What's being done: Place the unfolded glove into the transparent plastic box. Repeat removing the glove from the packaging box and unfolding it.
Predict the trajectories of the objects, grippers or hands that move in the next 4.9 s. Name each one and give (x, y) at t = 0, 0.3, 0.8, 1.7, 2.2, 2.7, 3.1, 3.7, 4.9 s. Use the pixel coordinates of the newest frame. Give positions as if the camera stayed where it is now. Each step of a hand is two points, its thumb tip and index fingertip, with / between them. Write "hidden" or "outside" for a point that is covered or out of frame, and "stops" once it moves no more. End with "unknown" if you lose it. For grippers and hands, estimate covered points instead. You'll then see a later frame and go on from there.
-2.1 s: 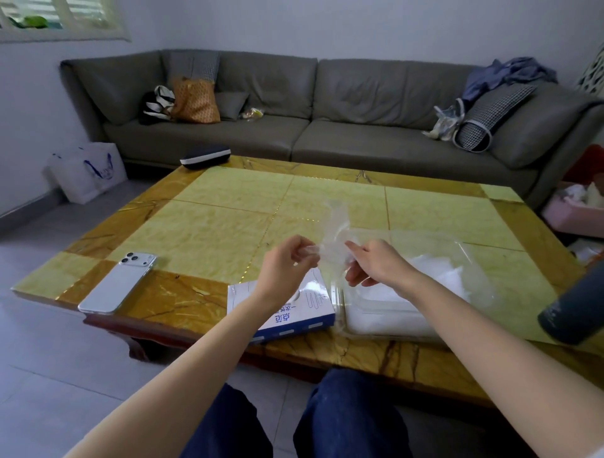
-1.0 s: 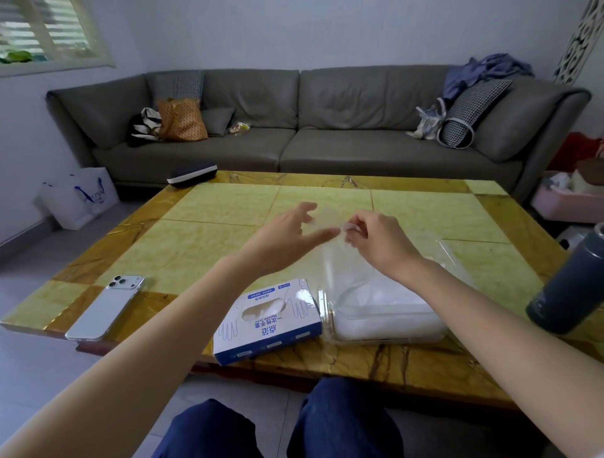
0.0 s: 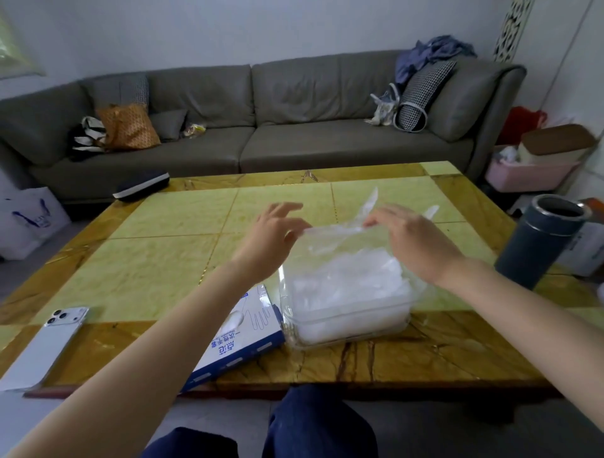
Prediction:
clear disposable plastic glove: (354, 236) (343, 267) (344, 286) (346, 283) hidden hidden hidden hidden hidden
left hand: (301, 227)/(310, 225) (285, 254)/(314, 255) (329, 294)/(327, 288) (326, 293)/(320, 277) (222, 316)/(226, 297) (215, 347)/(204, 321) (217, 347)/(200, 315) (218, 347)/(199, 314) (214, 267)/(216, 237)
right hand: (399, 227)/(364, 220) (360, 278)/(338, 281) (353, 289)/(341, 286) (362, 286)/(357, 268) (257, 300)/(240, 296) (235, 325)/(227, 321) (229, 320)/(228, 329) (238, 243)/(233, 245) (240, 248)/(239, 262)

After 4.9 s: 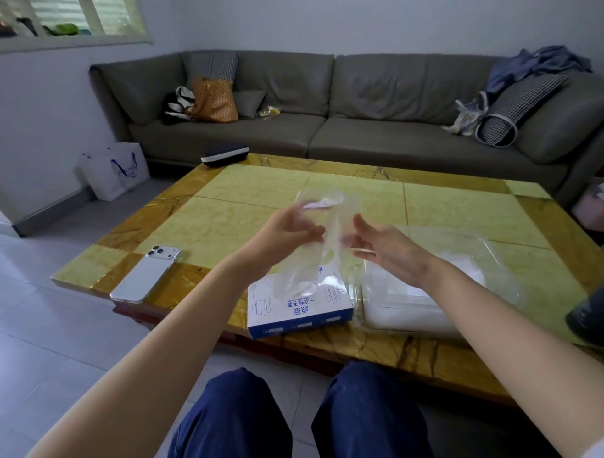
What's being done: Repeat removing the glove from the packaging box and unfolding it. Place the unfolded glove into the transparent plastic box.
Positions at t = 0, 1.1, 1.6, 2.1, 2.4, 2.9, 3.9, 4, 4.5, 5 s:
clear disposable plastic glove: (318, 241) (365, 257) (470, 185) (423, 242) (416, 252) (420, 286) hidden hidden hidden hidden
left hand: (324, 231)/(325, 207) (373, 216)/(375, 213) (416, 177)/(418, 173) (382, 249)/(387, 250) (383, 255)/(381, 262) (398, 298)/(404, 267) (391, 246)/(396, 229) (355, 246)/(361, 228) (291, 301)/(282, 275) (290, 300)/(282, 271)
right hand: (353, 219)/(335, 235) (399, 249)/(405, 243) (497, 182)/(501, 183) (439, 282)/(439, 278) (433, 264)/(437, 282) (437, 296)/(414, 264) (401, 254)/(395, 245) (381, 251)/(371, 244) (301, 292)/(297, 292) (299, 286)/(299, 290)

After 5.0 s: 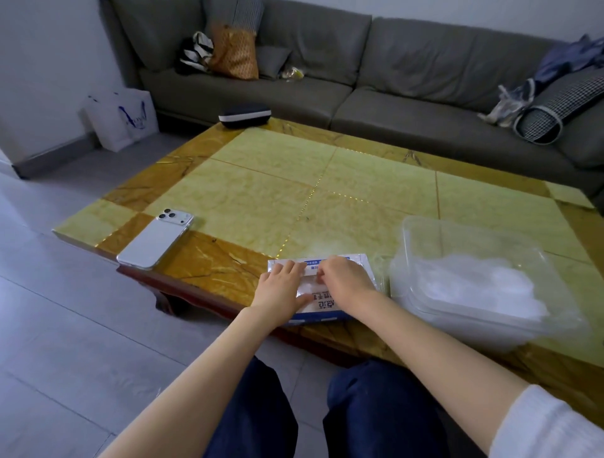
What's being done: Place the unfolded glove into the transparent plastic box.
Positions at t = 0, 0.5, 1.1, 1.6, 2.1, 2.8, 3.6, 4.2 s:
clear disposable plastic glove: hidden (354, 241) (382, 240) (374, 244) (447, 268) (554, 213) (457, 260) (461, 284)
left hand: (314, 288)/(306, 255) (314, 289)/(305, 256) (395, 239)/(375, 199) (381, 228)/(381, 226) (434, 207)/(409, 178) (532, 156)/(524, 148) (437, 272)/(439, 272) (433, 297)/(438, 268)
right hand: (325, 274)/(323, 278) (393, 191)/(388, 192) (392, 193)/(392, 194) (400, 239)/(386, 241) (451, 226)/(451, 218) (602, 169)/outside (484, 292)/(461, 290) (469, 300)/(450, 273)

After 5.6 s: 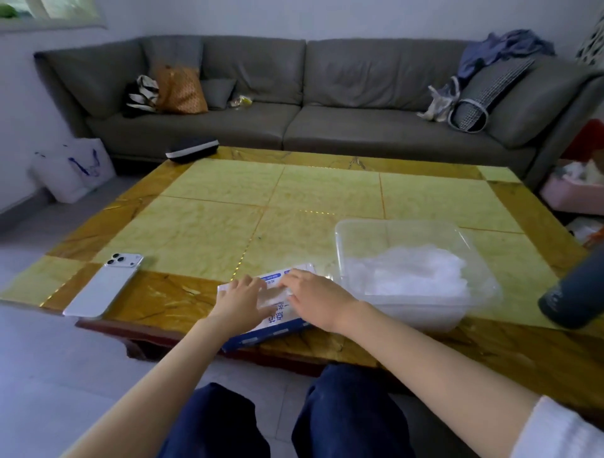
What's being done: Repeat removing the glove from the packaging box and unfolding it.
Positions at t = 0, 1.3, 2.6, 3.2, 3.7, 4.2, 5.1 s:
clear disposable plastic glove: hidden (267, 294) (300, 261) (337, 258) (389, 242) (404, 238) (409, 242)
left hand: (278, 305)/(267, 281) (269, 314)/(257, 284) (292, 240)/(292, 246) (341, 219)/(330, 203) (377, 212)/(375, 204) (375, 240)/(377, 235) (395, 226)/(395, 219)
right hand: (292, 289)/(276, 281) (269, 289)/(275, 288) (300, 252)/(305, 252) (348, 249)/(343, 224) (423, 222)/(406, 213) (414, 256)/(405, 222) (414, 242)/(417, 218)

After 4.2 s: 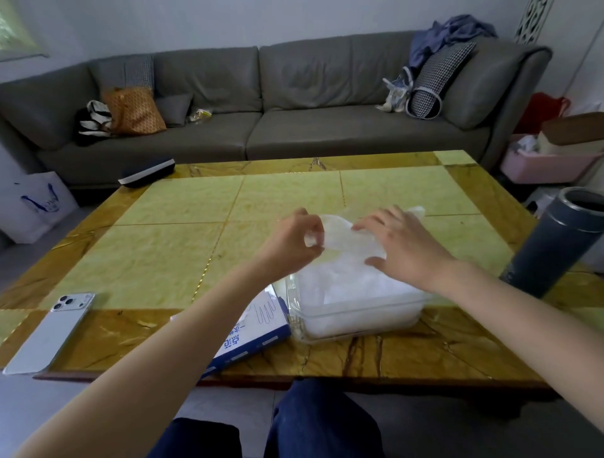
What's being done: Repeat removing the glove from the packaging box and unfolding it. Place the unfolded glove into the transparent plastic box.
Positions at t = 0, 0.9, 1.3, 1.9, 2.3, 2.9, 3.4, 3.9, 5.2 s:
clear disposable plastic glove: (349, 241) (355, 243) (391, 190) (348, 256) (347, 265) (355, 282) hidden hidden hidden
left hand: (321, 246)/(320, 242) (339, 229)/(337, 222) (351, 175)/(343, 168) (312, 268)/(326, 272) (338, 274)/(337, 259) (321, 305)/(337, 269) (277, 256)/(283, 239) (223, 337)/(214, 307) (225, 338)/(212, 306)
right hand: (361, 257)/(349, 223) (358, 244)/(360, 218) (412, 168)/(405, 171) (359, 290)/(350, 282) (349, 273)/(341, 263) (381, 292)/(364, 277) (300, 252)/(290, 247) (232, 316)/(231, 318) (241, 284)/(239, 276)

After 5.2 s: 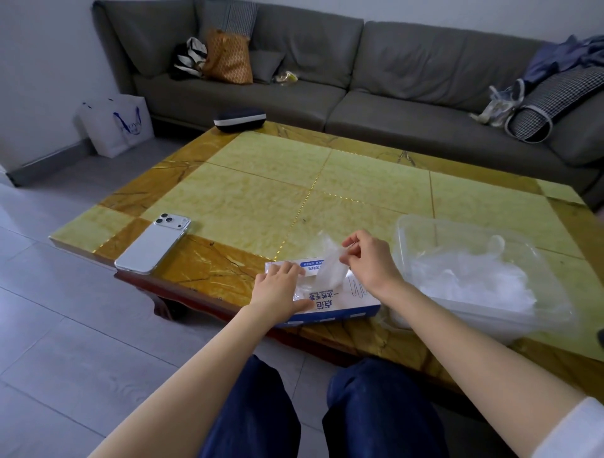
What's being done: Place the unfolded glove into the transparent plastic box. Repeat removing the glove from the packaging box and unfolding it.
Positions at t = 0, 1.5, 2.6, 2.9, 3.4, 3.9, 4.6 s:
clear disposable plastic glove: (324, 264) (356, 244) (389, 260) (422, 265) (485, 235) (482, 225) (460, 270)
left hand: (316, 298)/(305, 265) (299, 283)/(312, 283) (407, 211)/(406, 213) (414, 219)/(415, 222) (464, 186)/(464, 185) (436, 240)/(445, 245) (435, 287)/(432, 266)
right hand: (344, 253)/(344, 245) (400, 218)/(395, 204) (408, 243)/(414, 204) (447, 228)/(441, 227) (526, 204)/(521, 193) (516, 254)/(507, 251) (449, 292)/(441, 276)

